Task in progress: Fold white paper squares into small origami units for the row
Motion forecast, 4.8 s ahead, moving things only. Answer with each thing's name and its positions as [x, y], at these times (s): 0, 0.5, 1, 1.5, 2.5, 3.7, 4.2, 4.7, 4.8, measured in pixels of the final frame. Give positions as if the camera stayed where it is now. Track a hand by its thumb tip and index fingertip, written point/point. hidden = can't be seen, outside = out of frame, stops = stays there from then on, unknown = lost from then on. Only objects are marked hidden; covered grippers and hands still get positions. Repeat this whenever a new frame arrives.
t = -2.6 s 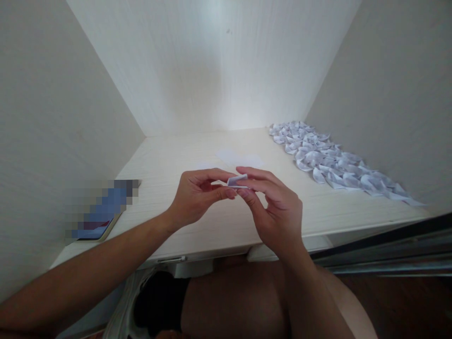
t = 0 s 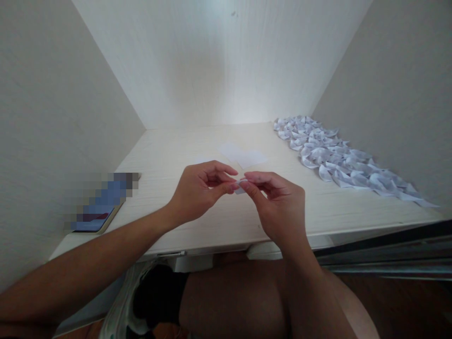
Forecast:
small folded white paper unit: [240, 186] [245, 184] [243, 177] [242, 184] [242, 184] [241, 186] [243, 188] stops
left hand: [242, 186]/[238, 176] [250, 192]/[245, 180] [248, 185]/[247, 174] [243, 183]/[245, 177] [242, 184]/[239, 180] [243, 183]/[242, 181] [247, 186]/[241, 184] stops
right hand: [242, 180]/[243, 175] [246, 177]/[249, 173] [238, 180]/[248, 173] [239, 182]/[242, 174] [246, 185]/[243, 179] [242, 185]/[245, 182] [242, 186]/[246, 185] [243, 185]/[245, 185] [246, 182]/[248, 180]

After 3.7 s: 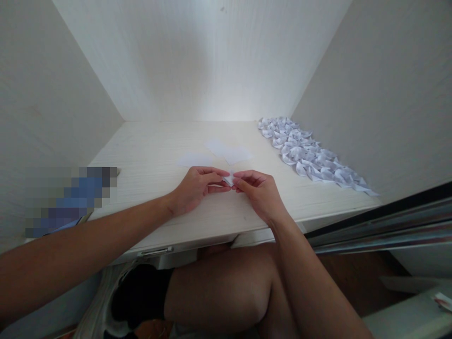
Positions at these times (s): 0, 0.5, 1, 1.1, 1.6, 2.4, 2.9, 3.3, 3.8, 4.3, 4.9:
left hand: [231, 178]/[230, 176] [235, 180]/[229, 178] [234, 180]/[228, 179] [234, 180]/[228, 178] [234, 180]/[220, 172] [237, 184]/[231, 181] [236, 185]/[234, 175] [235, 183]/[235, 176] [232, 178]/[234, 179] [232, 183]/[233, 182] [231, 181]/[231, 177]

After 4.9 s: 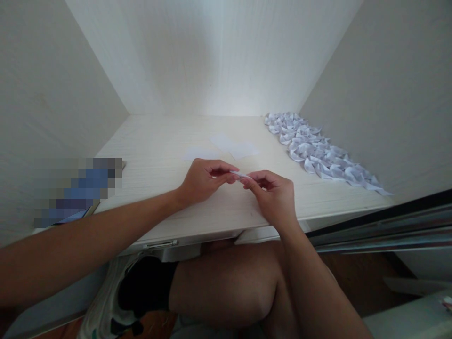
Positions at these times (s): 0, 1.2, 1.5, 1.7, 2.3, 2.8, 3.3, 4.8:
left hand: [238, 176]/[238, 172] [238, 174]/[239, 179] [239, 175]/[239, 180] [240, 176]/[239, 180] [239, 183]/[245, 174] [239, 176]/[239, 170] [238, 174]/[237, 167] [234, 164]/[237, 160]
right hand: [241, 176]/[243, 180] [240, 177]/[241, 178] [241, 177]/[242, 179] [241, 177]/[241, 181] [243, 176]/[245, 184] [243, 179]/[241, 173] [245, 175]/[247, 171] [241, 168]/[244, 166]

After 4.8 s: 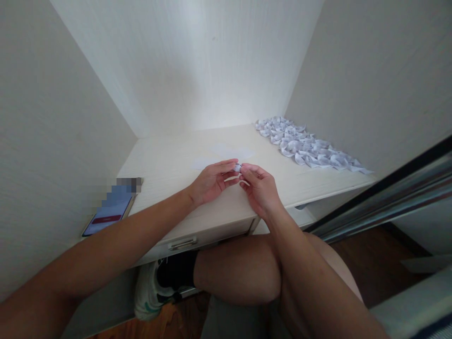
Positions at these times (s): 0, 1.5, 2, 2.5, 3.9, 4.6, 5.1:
small folded white paper unit: [238, 169] [238, 178] [241, 180] [242, 181] [239, 176] stops
left hand: [235, 165]/[237, 161] [239, 180]/[240, 173] [245, 181]/[242, 175] [244, 181]/[241, 176] [241, 179]/[239, 172] [243, 180]/[236, 177] [244, 183]/[235, 181]
right hand: [241, 166]/[243, 166] [238, 178]/[240, 177] [238, 177]/[242, 179] [240, 179]/[242, 181] [244, 177]/[240, 174] stops

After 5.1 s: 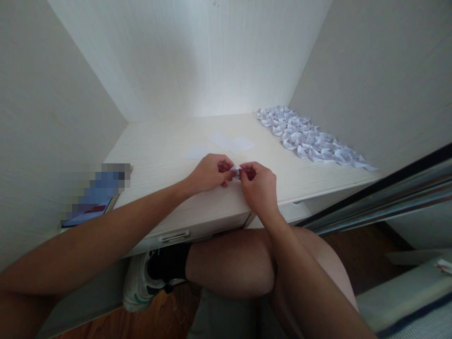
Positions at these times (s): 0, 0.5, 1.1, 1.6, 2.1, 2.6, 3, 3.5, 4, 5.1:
left hand: [243, 175]/[233, 173] [237, 172]/[237, 170] [234, 167]/[236, 163] [234, 179]/[235, 178] [233, 175]/[231, 178] [239, 169]/[236, 171] [239, 169]/[236, 172] [233, 175]/[230, 177] [235, 173]/[233, 171] [237, 168]/[238, 170]
right hand: [241, 170]/[237, 168] [242, 171]/[237, 165] [238, 171]/[239, 164] [248, 177]/[242, 179] [243, 179]/[240, 180] [244, 167]/[240, 168] [245, 167]/[240, 171] [244, 172]/[239, 177] [245, 171]/[239, 174] [243, 169]/[238, 169]

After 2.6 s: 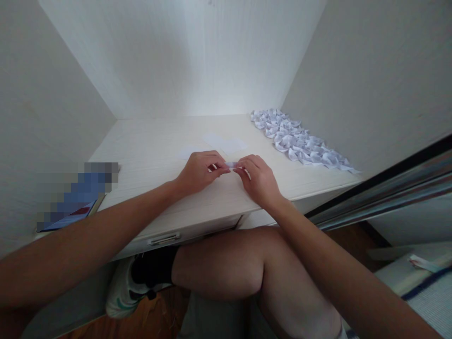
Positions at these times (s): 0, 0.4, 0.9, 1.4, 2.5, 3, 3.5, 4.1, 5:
small folded white paper unit: [232, 166] [232, 168] [228, 173] [229, 170] [232, 167] [232, 169] [232, 168] [268, 151] [256, 130]
right hand: [236, 169]/[233, 170] [237, 168]/[233, 172] [236, 173]/[232, 178] [237, 172]/[231, 175] [235, 170]/[230, 170] [238, 169]/[233, 172] [241, 169]/[236, 170] [271, 151]/[268, 154] [257, 128]/[259, 126]

